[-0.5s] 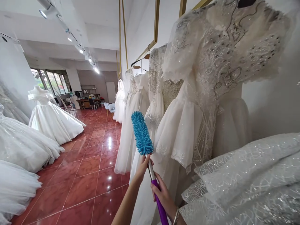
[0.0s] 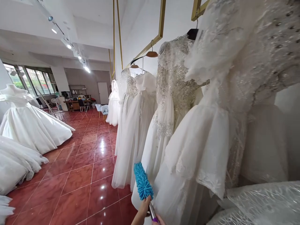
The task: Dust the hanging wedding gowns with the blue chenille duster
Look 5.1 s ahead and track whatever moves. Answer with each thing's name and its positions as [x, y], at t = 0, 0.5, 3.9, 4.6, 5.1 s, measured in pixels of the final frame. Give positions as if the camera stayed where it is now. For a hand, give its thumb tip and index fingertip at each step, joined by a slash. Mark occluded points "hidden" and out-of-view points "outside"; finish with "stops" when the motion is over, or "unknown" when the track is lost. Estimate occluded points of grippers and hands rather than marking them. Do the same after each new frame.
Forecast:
blue chenille duster with purple handle: [147, 194] [125, 143] [114, 118] [124, 111] [123, 121]
left hand: [152, 193]/[151, 201] [129, 147]/[130, 147] [115, 118]/[116, 121] [121, 111]/[124, 113] [120, 121]/[122, 124]

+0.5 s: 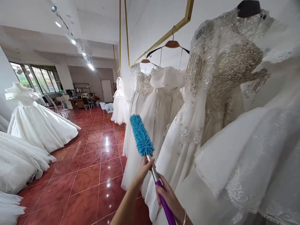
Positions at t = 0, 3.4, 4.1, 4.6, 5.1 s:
blue chenille duster with purple handle: [147, 151] [123, 118] [134, 111] [132, 121] [132, 118]
left hand: [154, 158]/[153, 157] [125, 118]/[126, 121] [132, 111]/[134, 112] [130, 121]/[132, 124] [129, 119]/[131, 121]

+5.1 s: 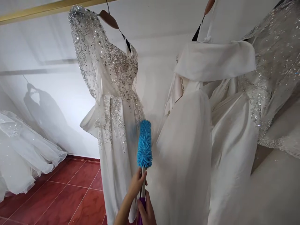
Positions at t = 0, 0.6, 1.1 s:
blue chenille duster with purple handle: [144, 163] [137, 167] [145, 162]
left hand: [146, 171]/[146, 172] [140, 174]/[140, 174] [149, 170]/[149, 169]
right hand: [139, 198]/[142, 190] [132, 202]/[134, 194] [141, 200]/[143, 188]

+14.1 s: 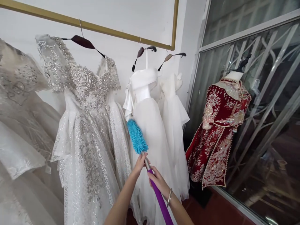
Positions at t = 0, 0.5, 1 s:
blue chenille duster with purple handle: [142, 149] [140, 187] [145, 141]
left hand: [148, 152]/[148, 155] [145, 186]/[146, 197] [153, 148]/[153, 149]
right hand: [147, 171]/[146, 168] [143, 205]/[144, 208] [152, 178]/[154, 167]

